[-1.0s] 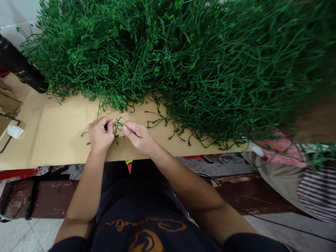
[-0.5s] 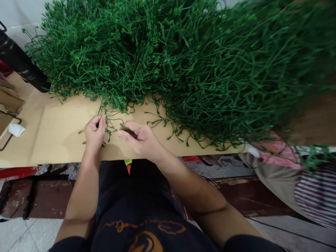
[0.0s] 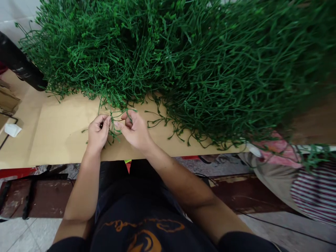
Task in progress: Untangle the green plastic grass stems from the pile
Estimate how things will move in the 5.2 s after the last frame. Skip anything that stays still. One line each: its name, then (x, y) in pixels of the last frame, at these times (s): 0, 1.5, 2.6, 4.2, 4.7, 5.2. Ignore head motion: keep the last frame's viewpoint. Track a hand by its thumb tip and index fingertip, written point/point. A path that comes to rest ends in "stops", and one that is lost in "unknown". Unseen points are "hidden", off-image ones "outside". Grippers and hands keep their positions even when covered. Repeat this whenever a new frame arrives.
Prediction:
small bunch of green plastic grass stems: (112, 126) (106, 126) (114, 127) (103, 131) (115, 129) (132, 125)
left hand: (113, 116)/(110, 124) (108, 117)/(109, 122) (110, 120)/(112, 122) (95, 124)/(102, 118) (110, 124)/(109, 124) (125, 123)/(125, 124)
right hand: (111, 123)/(120, 121) (135, 116)/(136, 126) (115, 132)/(123, 138) unknown

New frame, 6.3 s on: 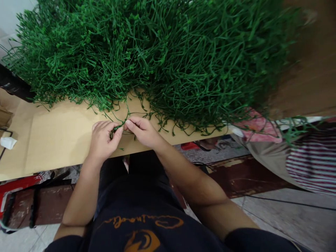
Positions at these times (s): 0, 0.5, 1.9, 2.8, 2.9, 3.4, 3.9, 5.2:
small bunch of green plastic grass stems: (122, 125) (119, 128) (108, 116) (107, 117) (105, 117) (102, 118) (105, 112) (112, 116)
left hand: (122, 128)/(121, 130) (115, 126)/(117, 131) (108, 118)/(109, 122) (105, 108)/(106, 118) (102, 109)/(105, 118) (98, 112)/(104, 118) (104, 114)/(104, 114) (111, 117)/(111, 117)
right hand: (124, 121)/(126, 131) (124, 122)/(128, 129) (104, 110)/(110, 111) (108, 84)/(113, 94) (107, 79)/(111, 91) (121, 52)/(123, 68) (106, 114)/(110, 112) (108, 116)/(115, 115)

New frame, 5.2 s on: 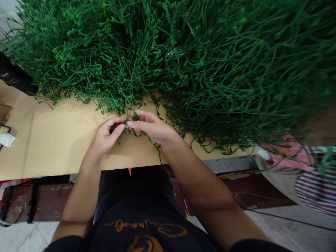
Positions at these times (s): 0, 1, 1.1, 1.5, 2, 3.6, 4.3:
small bunch of green plastic grass stems: (128, 125) (125, 129) (124, 129) (124, 130) (123, 130) (116, 127) (111, 129)
left hand: (126, 126)/(125, 124) (127, 125)/(122, 125) (126, 123)/(120, 125) (125, 123)/(120, 125) (123, 120)/(116, 128) (117, 113)/(111, 123) (108, 111)/(105, 120)
right hand: (124, 125)/(131, 123) (123, 128)/(128, 126) (124, 130)/(128, 126) (124, 131)/(127, 130) (124, 128)/(129, 132) unknown

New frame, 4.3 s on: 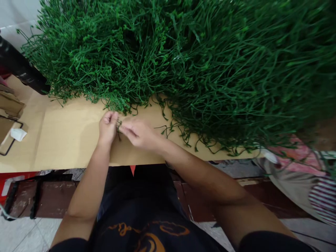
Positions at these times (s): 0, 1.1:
right hand: (117, 135)/(123, 143) (111, 124)/(117, 121)

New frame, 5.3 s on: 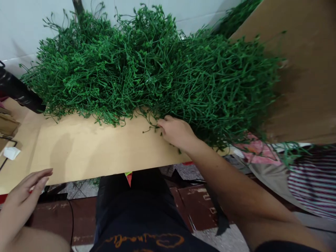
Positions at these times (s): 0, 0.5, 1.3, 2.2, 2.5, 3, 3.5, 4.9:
tangled clump of green plastic grass stems: hidden hidden (101, 134) (113, 146) (104, 149) (96, 148) (104, 147) (122, 143)
right hand: (164, 127)/(159, 126) (164, 131)/(161, 133) (109, 141)/(107, 141) (123, 150)/(122, 143) (115, 144)/(109, 130) (117, 144)/(114, 136) (119, 139)/(114, 132) (127, 131)/(125, 129)

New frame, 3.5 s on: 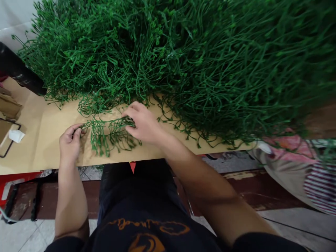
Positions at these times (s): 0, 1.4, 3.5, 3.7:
tangled clump of green plastic grass stems: (109, 134) (130, 131) stops
left hand: (80, 128)/(82, 124) (132, 121)/(129, 117) (125, 117)/(122, 115) (126, 118)/(122, 116)
right hand: (126, 126)/(121, 118) (136, 116)/(134, 115) (224, 71)/(207, 59) (148, 110)/(143, 99)

